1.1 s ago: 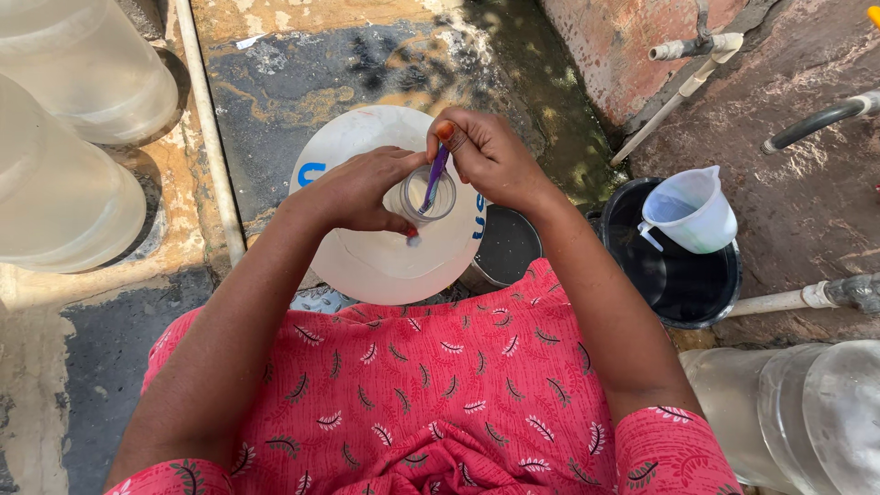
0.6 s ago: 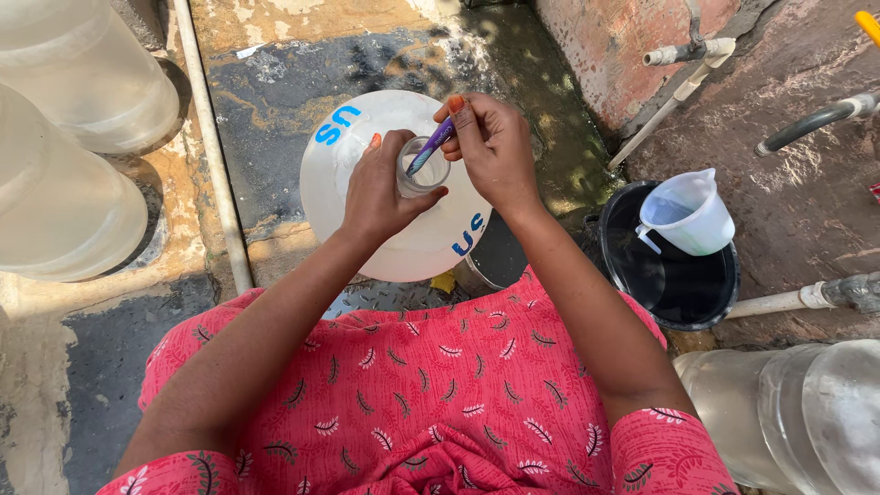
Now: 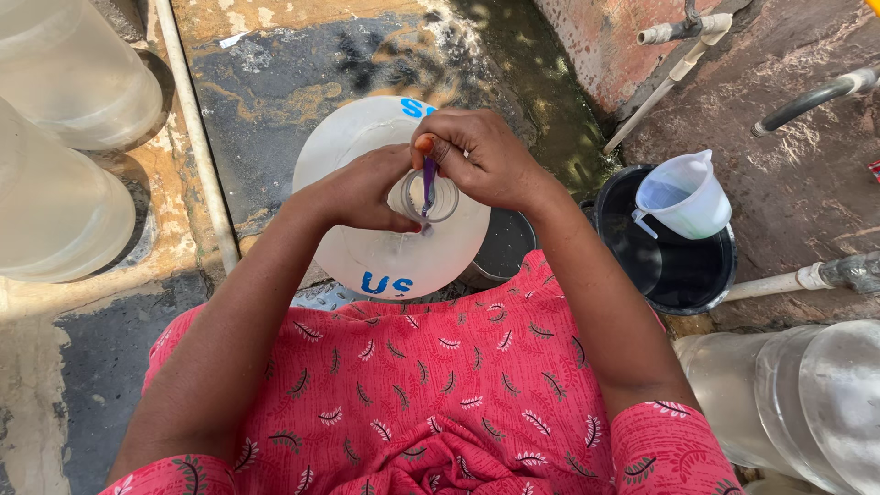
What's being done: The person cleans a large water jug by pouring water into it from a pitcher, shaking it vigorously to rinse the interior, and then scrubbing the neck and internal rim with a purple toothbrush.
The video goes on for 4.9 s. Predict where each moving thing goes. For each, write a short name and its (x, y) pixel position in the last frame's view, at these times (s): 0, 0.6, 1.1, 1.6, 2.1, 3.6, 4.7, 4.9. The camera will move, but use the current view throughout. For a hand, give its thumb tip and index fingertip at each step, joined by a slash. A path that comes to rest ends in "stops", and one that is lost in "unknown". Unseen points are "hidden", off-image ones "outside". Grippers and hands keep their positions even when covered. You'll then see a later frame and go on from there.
large translucent water jug with blue US lettering: (395, 199) (400, 183) (403, 182) (390, 190) (393, 180) (401, 181) (407, 177) (408, 201)
purple toothbrush: (429, 176) (438, 151) (424, 148) (431, 156) (424, 149) (437, 145) (439, 144) (443, 175)
left hand: (414, 232)/(431, 166) (420, 211)/(424, 140) (445, 200)/(418, 139) (417, 220)/(430, 135) (441, 197)/(410, 135) (435, 206)/(428, 133) (442, 198)/(431, 138) (420, 233)/(446, 158)
right hand: (420, 142)/(423, 159) (448, 102)/(441, 135) (433, 114)/(425, 128) (437, 126)/(431, 139) (428, 122)/(426, 128) (444, 112)/(440, 126) (453, 106)/(443, 125) (443, 141)/(439, 160)

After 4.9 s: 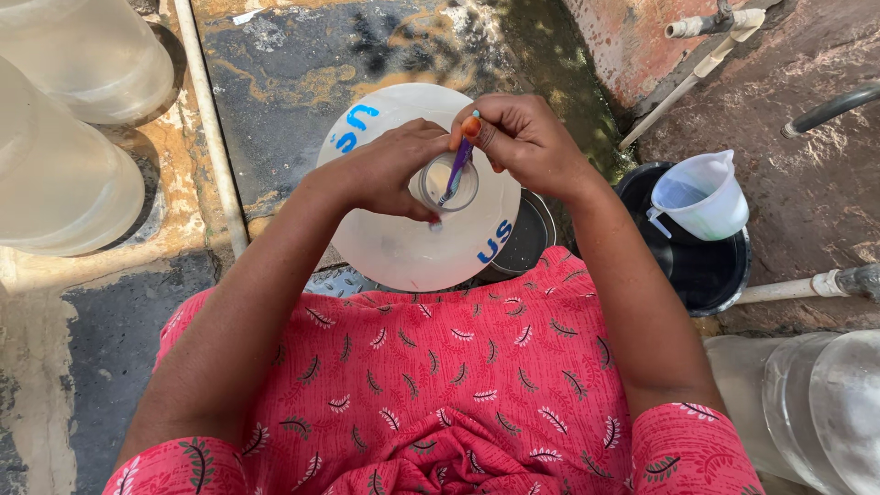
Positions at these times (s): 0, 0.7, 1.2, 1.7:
large translucent water jug with blue US lettering: (421, 187) (410, 170) (416, 178) (411, 173)
purple toothbrush: (461, 161) (456, 128) (447, 168) (453, 160)
left hand: (431, 221)/(462, 145) (445, 184)/(441, 115) (427, 216)/(444, 156) (419, 207)/(449, 147)
right hand: (463, 126)/(456, 145) (473, 88)/(459, 108) (438, 141)/(442, 138) (443, 136)/(440, 134)

